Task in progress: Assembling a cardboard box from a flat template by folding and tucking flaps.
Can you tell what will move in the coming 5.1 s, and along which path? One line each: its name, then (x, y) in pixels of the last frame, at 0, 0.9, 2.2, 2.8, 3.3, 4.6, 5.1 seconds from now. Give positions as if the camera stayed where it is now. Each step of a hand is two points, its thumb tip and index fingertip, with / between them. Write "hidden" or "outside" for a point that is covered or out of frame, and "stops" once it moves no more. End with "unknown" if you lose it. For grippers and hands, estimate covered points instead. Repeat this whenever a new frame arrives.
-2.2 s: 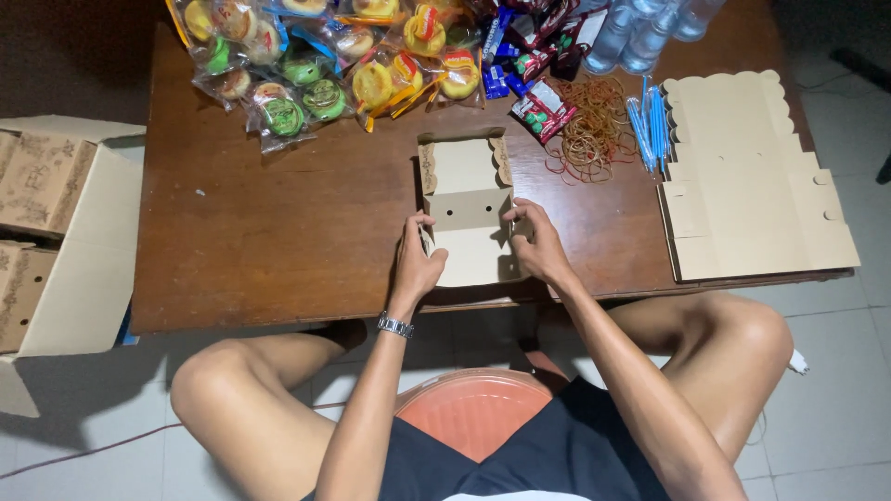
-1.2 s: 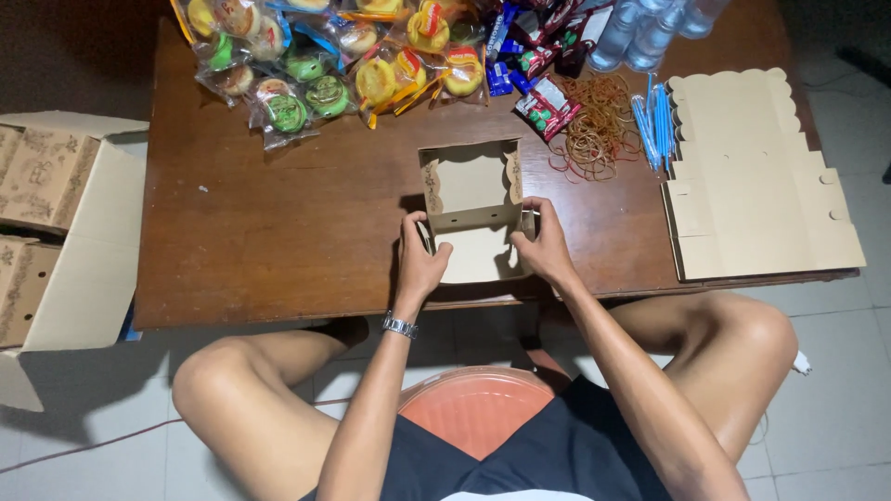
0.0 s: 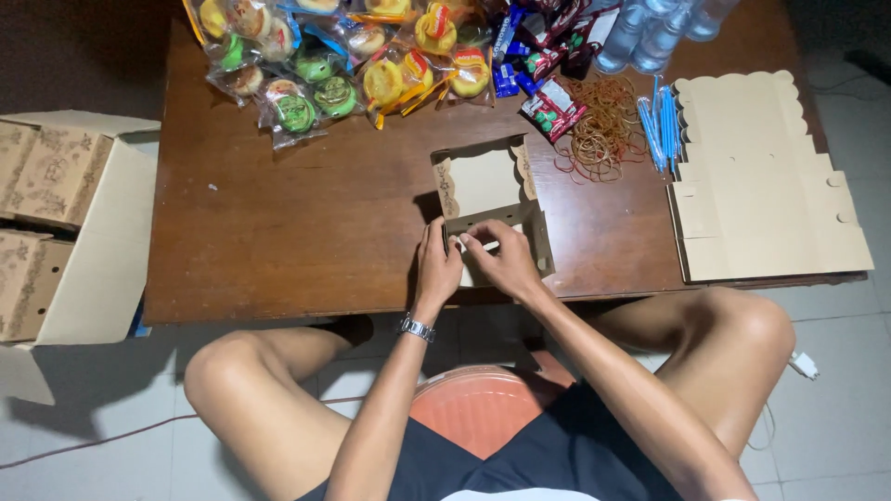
brown cardboard box with scalloped lid: (491, 217) (507, 223) (513, 225) (513, 224) (515, 224) (506, 226) (505, 227)
left hand: (451, 241)/(447, 218) (469, 253)/(451, 222) (452, 250)/(459, 227) (458, 248)/(454, 223) (460, 249)/(456, 224) (461, 248)/(448, 236) (460, 245)/(449, 234)

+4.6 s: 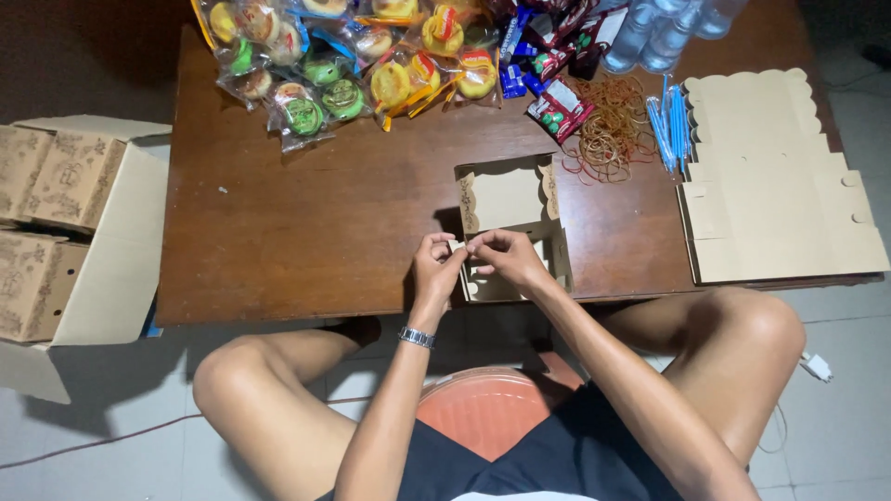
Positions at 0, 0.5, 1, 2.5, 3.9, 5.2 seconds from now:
left hand: (468, 251)/(456, 238) (468, 247)/(456, 236) (467, 252)/(456, 239) (468, 248)/(460, 235) (485, 272)/(471, 229) (565, 219)/(559, 224)
right hand: (471, 250)/(469, 244) (476, 245)/(471, 243) (475, 247)/(470, 243) (481, 244)/(477, 245) (480, 242)/(474, 234) (572, 236)/(566, 237)

